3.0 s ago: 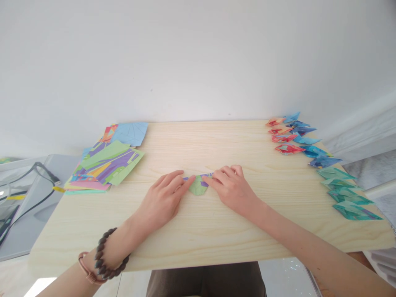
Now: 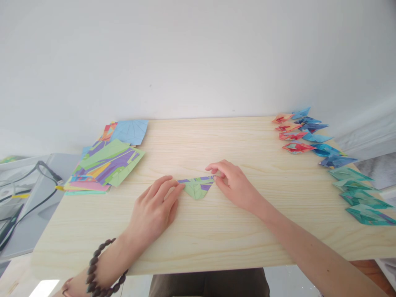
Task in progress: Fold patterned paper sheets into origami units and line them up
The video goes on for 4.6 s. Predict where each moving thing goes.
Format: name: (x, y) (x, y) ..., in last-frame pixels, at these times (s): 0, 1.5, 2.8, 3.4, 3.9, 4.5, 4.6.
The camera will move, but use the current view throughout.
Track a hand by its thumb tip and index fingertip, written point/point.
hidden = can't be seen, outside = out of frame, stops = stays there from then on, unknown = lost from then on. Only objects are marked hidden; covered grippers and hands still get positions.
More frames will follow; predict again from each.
green and purple folded origami paper: (197, 186) (200, 168) stops
left hand: (175, 196)/(184, 186) (188, 179)/(188, 167) (187, 179)/(188, 178) (184, 178)/(185, 178) (184, 181)/(197, 176) (191, 173)/(190, 176) (191, 174)/(189, 175)
right hand: (221, 178)/(207, 172) (218, 172)/(213, 170) (217, 176)/(217, 177) stops

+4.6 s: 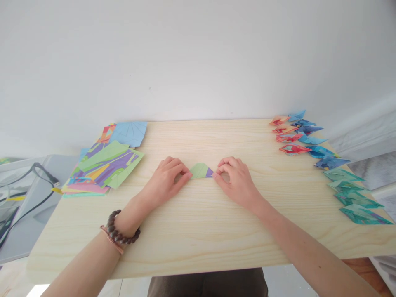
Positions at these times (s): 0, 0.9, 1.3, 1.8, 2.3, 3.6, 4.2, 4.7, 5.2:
left hand: (191, 176)/(189, 177) (193, 177)/(187, 179) (193, 176)/(186, 180) (191, 177)/(184, 178) (187, 176)/(196, 176) (180, 178)/(199, 178) (179, 179)/(199, 178) (181, 182)/(204, 178) (186, 181)/(203, 178)
right hand: (218, 174)/(217, 177) (215, 173)/(218, 178) (216, 172)/(220, 178) (214, 172)/(220, 176) (214, 174)/(221, 171) (209, 174)/(213, 172) stops

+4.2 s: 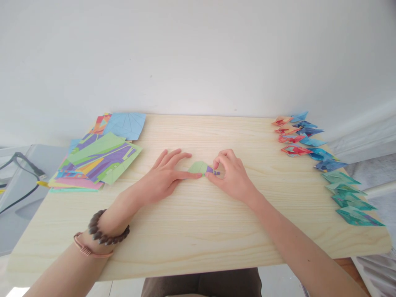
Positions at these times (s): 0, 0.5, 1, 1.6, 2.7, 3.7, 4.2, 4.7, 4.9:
green and purple folded origami paper: (200, 168) (202, 169) (202, 168) (202, 169) (200, 171) (199, 171) (196, 166) (199, 161) (197, 159)
left hand: (179, 176)/(200, 176) (182, 179)/(206, 177) (186, 179)/(204, 176) (185, 179)/(198, 178) (183, 181)/(190, 180) (176, 181)/(181, 183) (198, 171)/(200, 160) (202, 164)/(200, 159) (202, 161)/(200, 158)
right hand: (211, 173)/(216, 169) (215, 173)/(217, 170) (212, 173)/(215, 170) (217, 173)/(217, 170) (224, 172)/(222, 170) (228, 171)/(221, 169) (212, 173)/(209, 166) (211, 165)/(211, 155) (210, 161)/(208, 155)

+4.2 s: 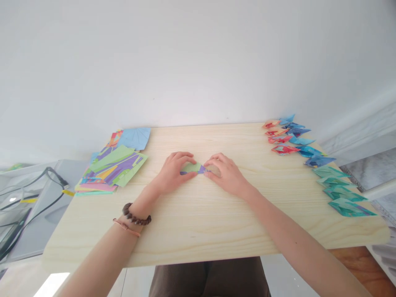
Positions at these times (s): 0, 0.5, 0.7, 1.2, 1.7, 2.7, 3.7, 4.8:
green and purple folded origami paper: (194, 168) (196, 164) (194, 162) (194, 159) (195, 161) (193, 162) stops
left hand: (196, 173)/(197, 163) (199, 167)/(197, 162) (198, 163)/(197, 161) (200, 160)/(199, 158) (203, 164)/(204, 159) (199, 164)/(204, 161) (198, 165)/(203, 161) (201, 168)/(205, 165)
right hand: (208, 173)/(205, 167) (207, 167)/(207, 158) (205, 163)/(204, 158) (212, 158)/(212, 154) (212, 158)/(210, 156) (212, 160)/(208, 162) (209, 162)/(211, 158) (210, 164)/(210, 162)

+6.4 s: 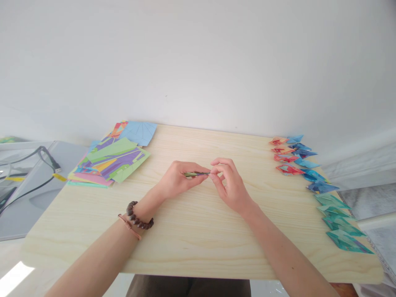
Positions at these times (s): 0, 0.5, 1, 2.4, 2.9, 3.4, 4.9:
green and purple folded origami paper: (196, 174) (195, 172) (195, 173) (187, 189) (188, 187) (191, 177) (199, 167)
left hand: (206, 177)/(211, 174) (206, 176)/(210, 172) (207, 176)/(210, 174) (204, 178)/(205, 184) (203, 176)/(203, 181) (203, 179)/(203, 182) (201, 175)/(202, 165)
right hand: (215, 177)/(212, 173) (215, 177)/(212, 173) (214, 179)/(212, 176) (211, 183)/(205, 181) (212, 181)/(211, 181) (209, 183)/(209, 183) (216, 171)/(214, 175)

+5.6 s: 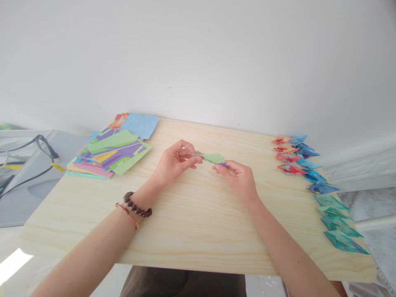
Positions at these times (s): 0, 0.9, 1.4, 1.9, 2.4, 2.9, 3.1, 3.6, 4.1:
green and purple folded origami paper: (213, 158) (215, 166) (215, 167) (213, 166) (216, 168) stops
left hand: (202, 160)/(192, 154) (202, 164)/(200, 161) (201, 163)/(202, 160) (198, 163)/(200, 164) (202, 163)/(199, 152) (203, 163)/(201, 160) (203, 164)/(201, 160) (202, 165)/(202, 159) (199, 165)/(203, 164)
right hand: (219, 166)/(215, 168) (216, 171)/(212, 167) (216, 171)/(211, 166) (220, 171)/(212, 165) (216, 171)/(210, 166) (217, 171)/(210, 165) (218, 171)/(211, 166) (215, 173)/(213, 171) (217, 171)/(215, 156)

